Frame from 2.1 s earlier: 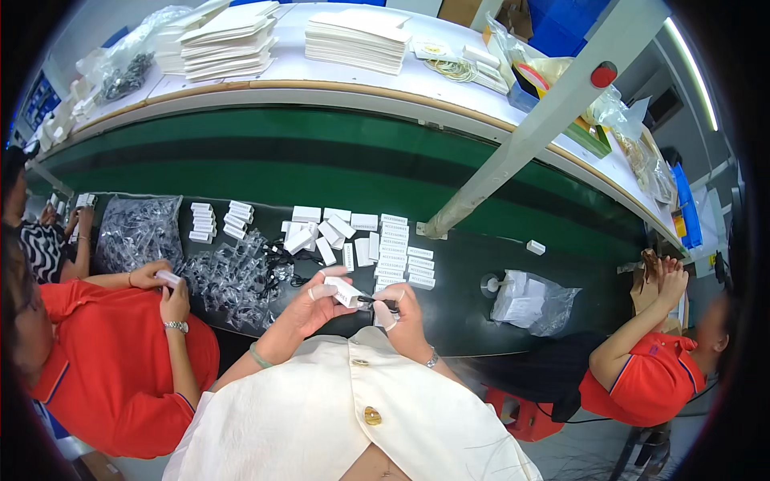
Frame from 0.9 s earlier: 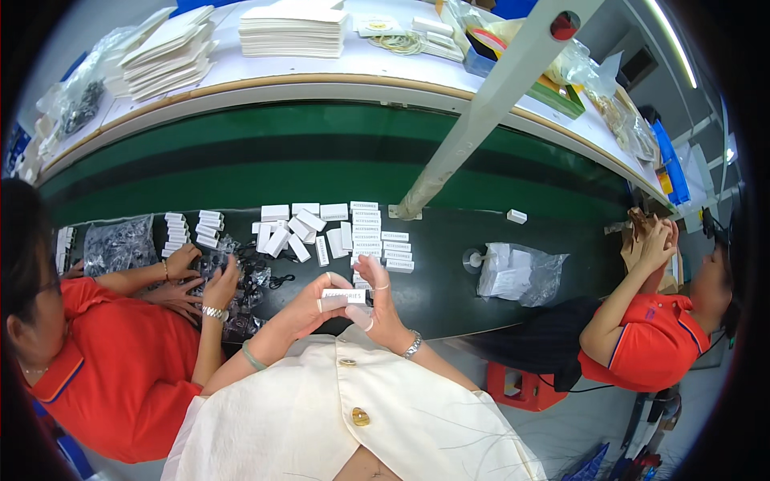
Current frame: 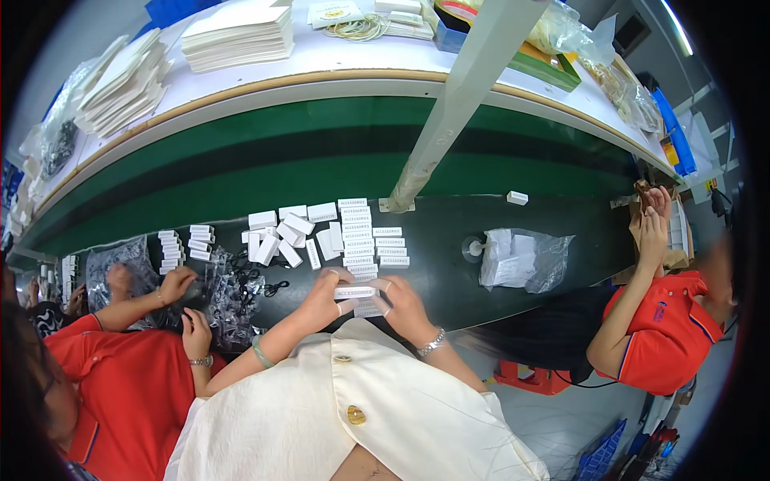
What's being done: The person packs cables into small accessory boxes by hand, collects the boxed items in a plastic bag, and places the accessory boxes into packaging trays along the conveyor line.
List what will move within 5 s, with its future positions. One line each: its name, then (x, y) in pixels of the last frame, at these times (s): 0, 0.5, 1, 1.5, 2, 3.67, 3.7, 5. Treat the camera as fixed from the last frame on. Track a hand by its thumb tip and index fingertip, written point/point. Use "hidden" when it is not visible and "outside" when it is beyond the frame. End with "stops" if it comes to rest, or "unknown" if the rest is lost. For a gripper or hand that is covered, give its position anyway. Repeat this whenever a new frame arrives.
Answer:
white accessory box: (355, 292) (400, 276) stops
white accessory box: (267, 249) (267, 249) (267, 249) (267, 249) (267, 249) (274, 246) (278, 246) (339, 311)
coiled black cable: (276, 287) (276, 287) (276, 287) (288, 287) (319, 301) (361, 301) (360, 301) hidden
left hand: (352, 302)/(350, 282) (151, 420)/(246, 243) (108, 479)/(108, 292) (226, 320)/(225, 301) (269, 329)/(261, 327) (279, 249)/(275, 243) (283, 247)/(279, 242) (341, 298)/(342, 296)
right hand: (375, 300)/(374, 286) (413, 285)/(414, 274) (306, 293)/(301, 287) (299, 290)/(292, 278) (324, 307)/(325, 293) (359, 306)/(363, 298) (357, 305)/(361, 297) (337, 321)/(355, 282)

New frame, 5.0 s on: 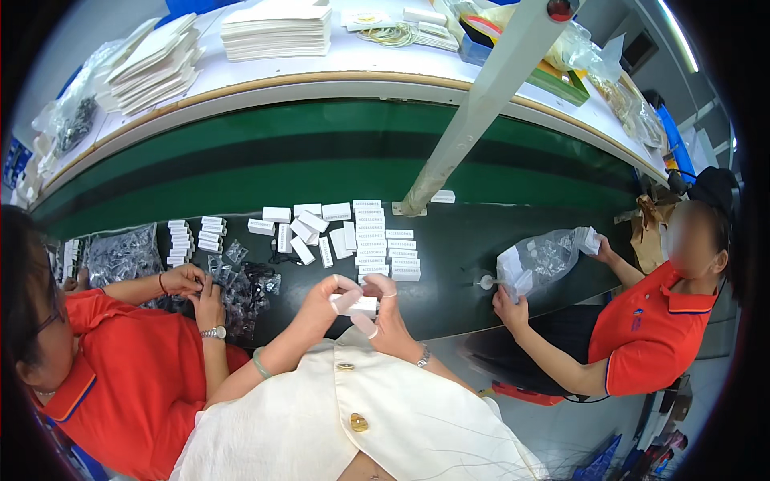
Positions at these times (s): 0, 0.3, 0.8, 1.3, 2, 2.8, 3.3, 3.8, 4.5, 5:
white accessory box: (355, 304) (368, 290) (412, 284) stops
white accessory box: (443, 196) (443, 196) (443, 196) (443, 196) (443, 196) (443, 196) (443, 196) (443, 196) (400, 175) (372, 236)
coiled black cable: hidden hidden hidden (281, 261) (322, 297) (339, 284) (342, 282) (394, 281) (418, 292) (397, 261)
left hand: (355, 293)/(356, 292) (371, 287)/(369, 277) (283, 296)/(281, 291) (288, 279)/(287, 265) (325, 297)/(323, 297) (274, 257)/(275, 255) (331, 290)/(334, 284) (379, 273)/(377, 274) (381, 185)/(386, 178) (365, 269)/(368, 245)
right hand: (350, 316)/(370, 278) (374, 307)/(377, 280) (418, 291)/(425, 276) (345, 286)/(342, 278) (325, 305)/(314, 280) (335, 287)/(337, 275) (338, 290)/(342, 275) (390, 287)/(396, 274) (410, 287)/(413, 286) (405, 264)/(409, 260)

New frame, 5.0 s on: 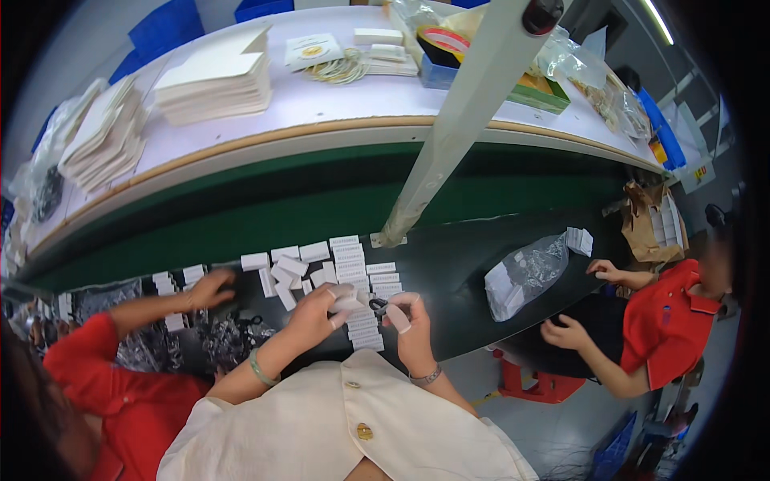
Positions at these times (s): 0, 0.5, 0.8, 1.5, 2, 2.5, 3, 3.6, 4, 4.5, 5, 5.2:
white accessory box: (345, 299) (332, 349) (337, 363) (365, 352) (403, 325) stops
coiled black cable: (379, 307) (367, 343) (372, 357) hidden hidden hidden hidden hidden hidden hidden hidden hidden
coiled black cable: hidden hidden hidden hidden hidden hidden (259, 335) (311, 344) (325, 347) (351, 329) (375, 339) (368, 339)
left hand: (348, 316)/(348, 292) (342, 357)/(345, 338) (345, 370)/(351, 351) (366, 359)/(362, 340) (272, 339)/(268, 331) (260, 342)/(255, 333) (270, 350)/(269, 348) (304, 353)/(308, 346) (321, 346)/(324, 345) (334, 320)/(338, 313) (316, 292)/(320, 288) (308, 289)/(315, 284)
right hand: (387, 310)/(391, 305) (368, 348)/(370, 341) (367, 359)/(368, 353) (372, 360)/(376, 340) (410, 329)/(416, 316) (282, 345)/(279, 340) (264, 326)/(261, 322) (309, 351)/(312, 335) (326, 355)/(324, 342) (364, 329)/(363, 325) (383, 335)/(384, 333) (375, 336)/(377, 335)

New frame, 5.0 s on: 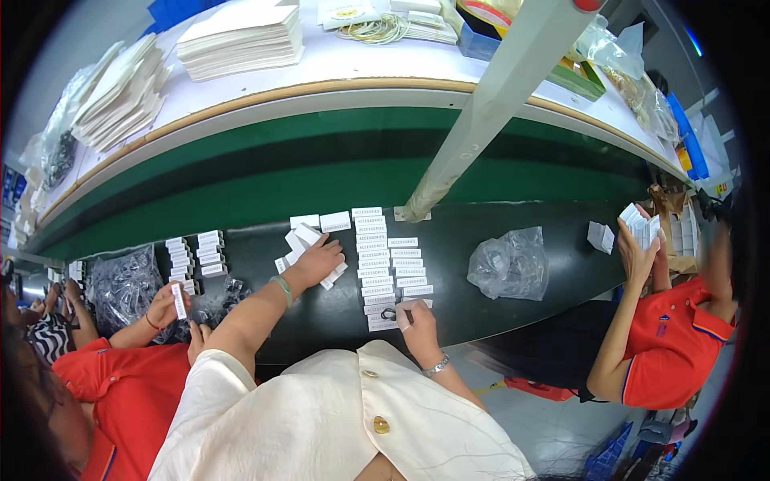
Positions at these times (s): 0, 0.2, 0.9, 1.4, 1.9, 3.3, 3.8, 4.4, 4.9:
white accessory box: (336, 268) (327, 262) (337, 303) (336, 310) (343, 329) (382, 319) (415, 321) (420, 309) (420, 309)
coiled black cable: (390, 315) (383, 315) (362, 324) (367, 334) (374, 329) hidden hidden hidden hidden
coiled black cable: hidden hidden hidden hidden hidden hidden hidden (270, 317) (264, 302)
left hand: (332, 263)/(337, 260) (324, 260)/(331, 256) (329, 296)/(338, 277) (326, 307)/(335, 286) (343, 324)/(355, 316) (383, 308)/(383, 310) (363, 315)/(361, 307) (260, 314)/(258, 309) (258, 298)/(249, 294)
right hand: (399, 312)/(400, 310) (391, 312)/(393, 311) (371, 319)/(370, 317) (375, 330)/(376, 325) (385, 328)/(386, 322) (378, 336)/(401, 287) (418, 330)/(423, 319) (343, 323)/(339, 312) (280, 315)/(275, 312)

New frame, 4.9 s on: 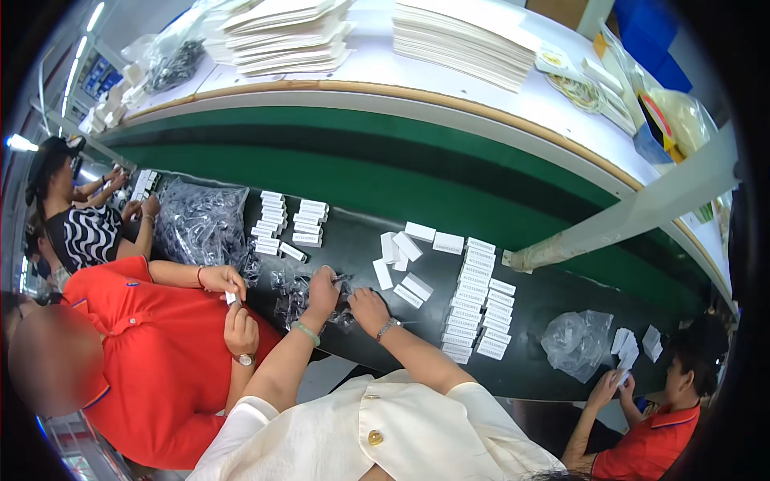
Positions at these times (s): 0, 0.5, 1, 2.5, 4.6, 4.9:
white accessory box: (416, 287) (416, 287) (416, 287) (413, 291) (420, 375) (427, 381)
coiled black cable: (344, 289) (328, 313) (321, 326) (455, 354) (457, 375) (459, 385)
left hand: (339, 283)/(332, 275) (326, 318)/(322, 312) (314, 328)/(319, 327) (407, 291)/(414, 282) (424, 370)/(442, 367) (434, 378)/(444, 378)
right hand: (355, 307)/(352, 302) (336, 320)/(337, 309) (323, 337)/(321, 315) (458, 356)/(463, 352) (456, 382)/(461, 374) (452, 390)/(455, 382)

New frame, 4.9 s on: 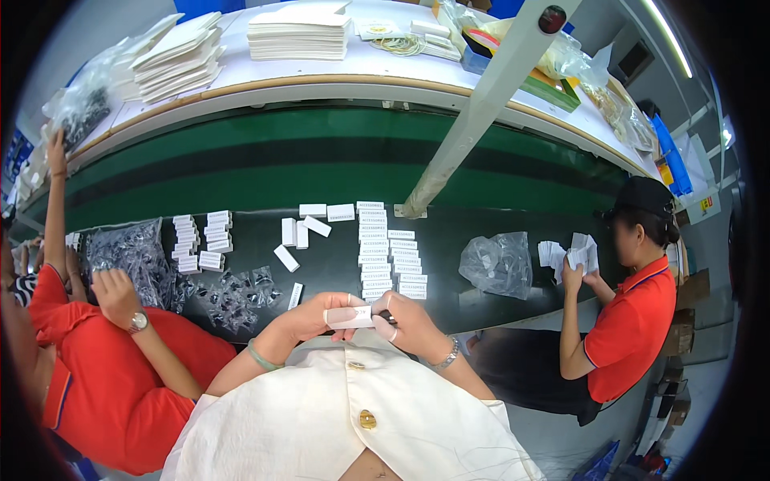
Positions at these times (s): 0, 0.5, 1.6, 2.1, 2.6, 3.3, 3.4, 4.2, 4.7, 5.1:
white accessory box: (349, 317) (361, 309) (407, 312) (413, 306) stops
white accessory box: (295, 296) (295, 296) hidden (293, 327) (299, 327) (295, 327) (295, 327) (295, 327) hidden hidden
coiled black cable: hidden hidden hidden hidden (298, 295) (320, 280) (319, 279) (325, 282) (344, 287) (356, 290)
left hand: (355, 313)/(368, 316) (368, 307)/(377, 303) (341, 299)/(341, 290) (289, 326)/(289, 321) (295, 330)/(292, 324) (255, 265)/(256, 262) (253, 268)/(253, 264) (318, 278)/(317, 271) (341, 286)/(340, 281) (350, 284)/(350, 281)
right hand: (378, 321)/(377, 312) (360, 319)/(379, 275) (417, 321)/(416, 314) (340, 311)/(339, 303) (306, 303)/(304, 291) (324, 288)/(321, 285) (325, 287)/(321, 284) (337, 282)/(329, 269) (348, 297)/(351, 279) (356, 296)/(358, 281)

